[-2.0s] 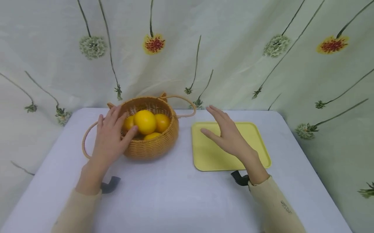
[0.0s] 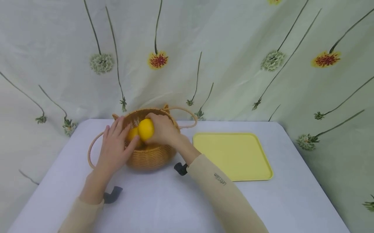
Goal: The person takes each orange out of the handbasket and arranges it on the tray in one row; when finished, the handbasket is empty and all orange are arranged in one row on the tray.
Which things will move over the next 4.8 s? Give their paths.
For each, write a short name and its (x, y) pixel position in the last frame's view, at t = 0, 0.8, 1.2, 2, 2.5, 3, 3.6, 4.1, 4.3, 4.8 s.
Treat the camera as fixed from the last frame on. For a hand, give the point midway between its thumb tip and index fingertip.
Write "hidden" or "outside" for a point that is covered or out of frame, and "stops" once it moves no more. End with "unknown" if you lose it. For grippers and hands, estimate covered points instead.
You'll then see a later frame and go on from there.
yellow orange: (147, 129) (191, 119) (208, 127) (204, 137) (203, 138) stops
right hand: (139, 128) (181, 118) (198, 125) (196, 135) (194, 138) (197, 127) (163, 117) (138, 122) (133, 125) (129, 133)

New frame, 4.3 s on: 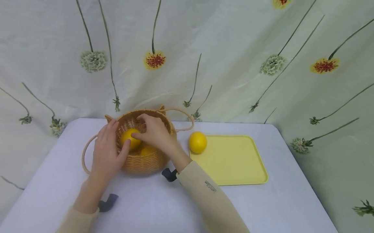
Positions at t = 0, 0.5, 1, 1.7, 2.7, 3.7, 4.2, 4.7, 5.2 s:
yellow orange: (131, 139) (128, 138) (127, 142) (131, 137) (153, 128) (186, 130) (214, 128) (219, 134) (217, 140)
right hand: (128, 127) (123, 135) (122, 138) (125, 139) (145, 123) (178, 128) (205, 127) (210, 132) (207, 139)

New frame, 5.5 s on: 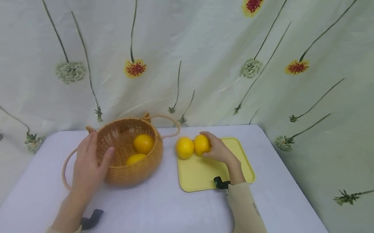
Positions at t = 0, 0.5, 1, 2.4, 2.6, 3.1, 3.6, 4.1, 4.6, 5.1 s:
darker orange: (144, 144) (144, 144) (144, 144) (144, 144) (144, 144) (144, 144) (144, 144) (144, 144) (137, 146) (130, 148)
right hand: (194, 143) (191, 139) (191, 138) (175, 136) (172, 136) (150, 128) (127, 129) (119, 132) (122, 139) (124, 144)

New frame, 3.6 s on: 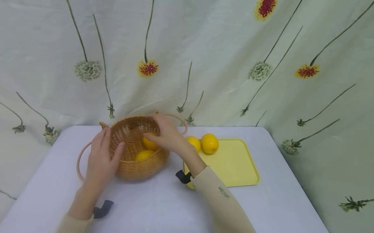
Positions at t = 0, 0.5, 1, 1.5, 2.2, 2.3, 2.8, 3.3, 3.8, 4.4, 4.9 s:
darker orange: (150, 142) (150, 142) (145, 143) (141, 144) (137, 145) (137, 143) (136, 135) (143, 131) (160, 134) (203, 136) (215, 134)
right hand: (138, 126) (131, 129) (133, 135) (135, 140) (130, 145) (129, 142) (127, 134) (135, 130) (150, 132) (194, 134) (206, 133)

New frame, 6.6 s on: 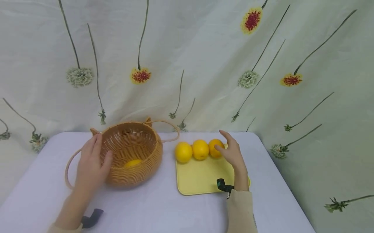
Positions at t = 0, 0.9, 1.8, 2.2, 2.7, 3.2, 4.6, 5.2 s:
yellow orange: (133, 164) (133, 164) (133, 164) (133, 164) (129, 163) (129, 161) (166, 133) (196, 143)
right hand: (210, 137) (172, 132) (125, 147) (121, 156) (123, 161) (122, 159) (157, 127) (186, 137)

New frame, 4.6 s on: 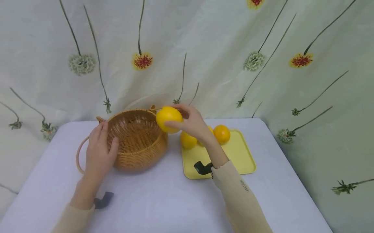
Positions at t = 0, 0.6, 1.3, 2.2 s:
yellow orange: (169, 120) (199, 130) (232, 127) (239, 132)
right hand: (160, 114) (190, 125) (224, 122) (232, 128)

